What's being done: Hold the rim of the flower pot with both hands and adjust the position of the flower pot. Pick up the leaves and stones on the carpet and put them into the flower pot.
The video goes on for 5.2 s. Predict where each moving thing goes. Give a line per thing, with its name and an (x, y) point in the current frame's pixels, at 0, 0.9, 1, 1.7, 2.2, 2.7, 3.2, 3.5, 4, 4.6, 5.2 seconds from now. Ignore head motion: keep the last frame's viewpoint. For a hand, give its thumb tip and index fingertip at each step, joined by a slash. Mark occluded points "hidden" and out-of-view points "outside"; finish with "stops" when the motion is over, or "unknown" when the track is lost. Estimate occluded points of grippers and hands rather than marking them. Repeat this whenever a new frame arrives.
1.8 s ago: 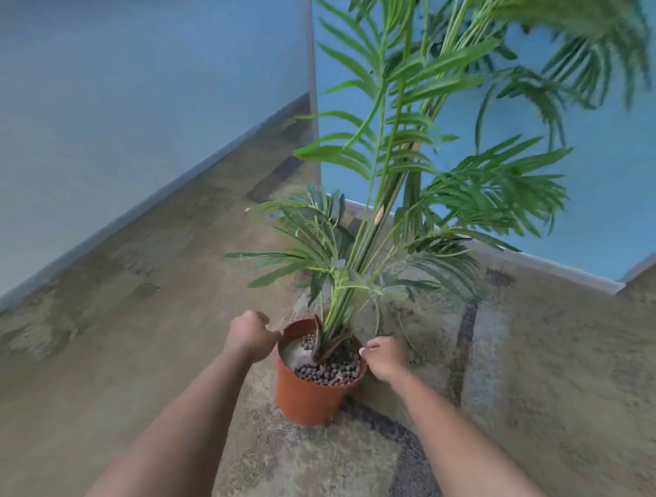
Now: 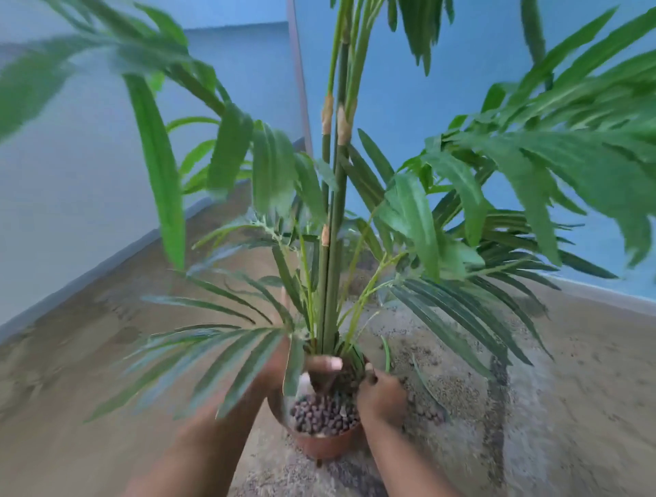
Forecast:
orange flower pot with palm plant: (323, 415) (313, 410) (312, 411) (306, 409) stops
bright green loose leaf: (386, 354) (386, 354) (386, 354) (386, 354) (386, 354) (386, 354) (386, 354) (386, 354) (386, 354) (386, 354) (380, 365)
thin dark green loose leaf: (424, 381) (424, 381) (424, 381) (424, 381) (424, 381) (424, 381) (424, 381) (389, 394) (393, 380) (345, 387) (301, 392)
right hand: (368, 372)/(367, 370) (356, 390)/(356, 373) (357, 390)/(355, 371) (353, 378)/(337, 367) (362, 391)/(363, 384) (405, 416)/(420, 395) (366, 437)/(374, 397) (376, 423)/(378, 400) (396, 386)/(393, 374) (293, 409)/(297, 417) (378, 378)/(374, 350)

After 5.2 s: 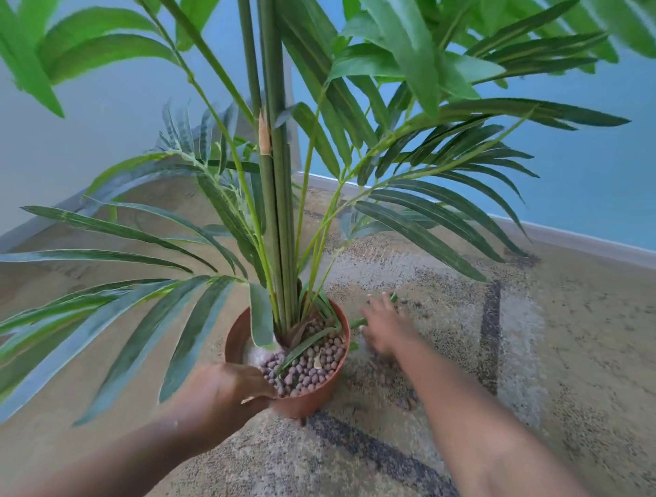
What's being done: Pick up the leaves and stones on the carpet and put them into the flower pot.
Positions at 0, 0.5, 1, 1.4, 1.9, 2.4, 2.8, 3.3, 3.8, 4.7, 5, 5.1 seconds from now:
orange flower pot with palm plant: (290, 361) (290, 360) (287, 359) (274, 346) (273, 354) (269, 358) stops
bright green loose leaf: (369, 317) (388, 346) (421, 383) (421, 383) (421, 383) (421, 383) (421, 383) (416, 394) (400, 339) (401, 357) (360, 278) (337, 278)
curved green loose leaf: (353, 345) (353, 345) (353, 345) (353, 345) (353, 345) (353, 345) (353, 345) (353, 345) (353, 345) (368, 361) (365, 315) (331, 316)
left hand: (271, 415)/(274, 407) (277, 405)/(273, 406) (234, 400)/(248, 400) (198, 352)/(222, 348) (197, 391)/(226, 384) (213, 393)/(229, 389) (221, 421)/(226, 411) (200, 346)/(184, 348) (200, 364)/(173, 384) (219, 361)/(206, 378) (234, 356)/(220, 369) (241, 357)/(223, 371)
right hand: (366, 331)/(362, 303) (380, 365)/(381, 344) (311, 475)/(305, 463) (273, 470)/(266, 433) (357, 394)/(362, 371) (342, 400)/(344, 378) (367, 396)/(367, 378) (382, 414)/(422, 368) (369, 368)/(371, 349) (381, 361)/(384, 379) (342, 291)/(337, 320) (309, 294)/(305, 323)

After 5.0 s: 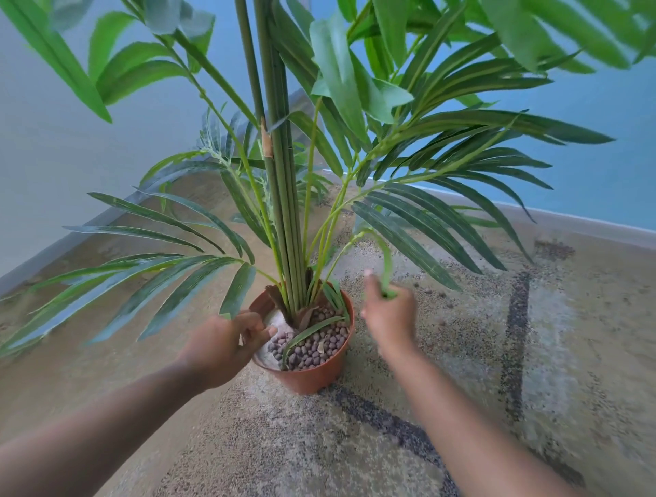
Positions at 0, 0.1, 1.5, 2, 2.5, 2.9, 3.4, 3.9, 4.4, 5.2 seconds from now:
bright green loose leaf: (384, 261) (362, 261) (304, 336) stops
curved green loose leaf: (387, 290) (356, 290) (295, 358) stops
handful of brown pebbles: (430, 369) (430, 369) (430, 369) (430, 369) (430, 369) (430, 369) (444, 387) (445, 434) (418, 415) (420, 414)
left hand: (271, 329)/(259, 341) (276, 331)/(261, 343) (278, 355)/(266, 363) (251, 347)/(240, 350) (252, 337)/(248, 343) (390, 359)/(387, 350) (422, 443)/(404, 395) (413, 440)/(387, 389) (409, 438)/(400, 413) (397, 417)/(404, 403)
right hand: (367, 275)/(363, 302) (337, 278)/(333, 304) (432, 308)/(457, 288) (413, 297)/(412, 286) (413, 298)/(422, 295) (422, 332)/(423, 334) (426, 358)/(421, 335) (420, 450)/(428, 392) (416, 395)/(407, 379) (428, 397)/(442, 405)

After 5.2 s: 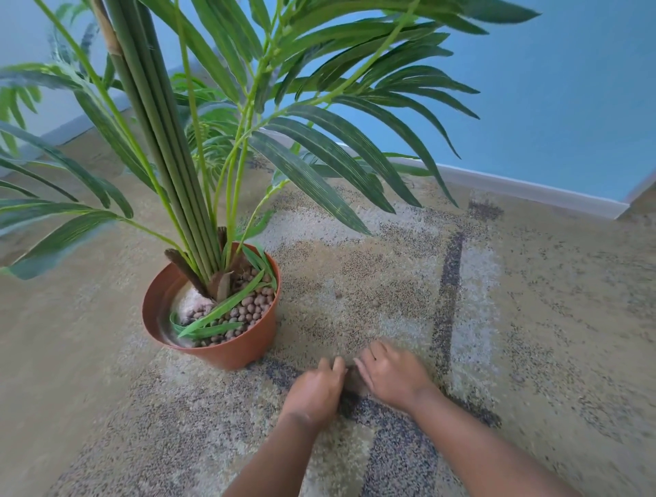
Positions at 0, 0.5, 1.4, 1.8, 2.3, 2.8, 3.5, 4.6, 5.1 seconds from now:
handful of brown pebbles: (351, 377) (295, 301) (245, 312) stops
left hand: (330, 383)/(338, 368) (245, 286)/(255, 299) (352, 368)/(340, 340) (343, 394)/(355, 359) (339, 378)/(349, 374) (317, 353)/(318, 344) (168, 320)/(174, 306) (406, 372)/(417, 360) (218, 310)/(219, 299)
right hand: (361, 360)/(376, 366) (307, 276)/(320, 315) (383, 379)/(415, 348) (356, 326)/(377, 297) (359, 316)/(353, 307) (398, 349)/(393, 349) (241, 305)/(240, 294) (516, 378)/(508, 365) (250, 291)/(242, 288)

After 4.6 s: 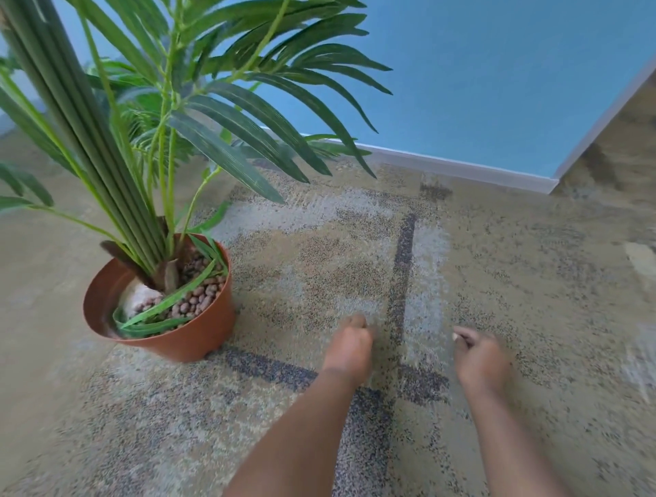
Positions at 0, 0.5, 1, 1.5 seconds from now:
left hand: (361, 347)/(371, 334) (161, 299)/(162, 287) (116, 331)/(129, 313) (132, 313)/(147, 316)
right hand: (460, 341)/(453, 331) (194, 278)/(185, 276) (149, 333)/(136, 332) (206, 276)/(192, 291)

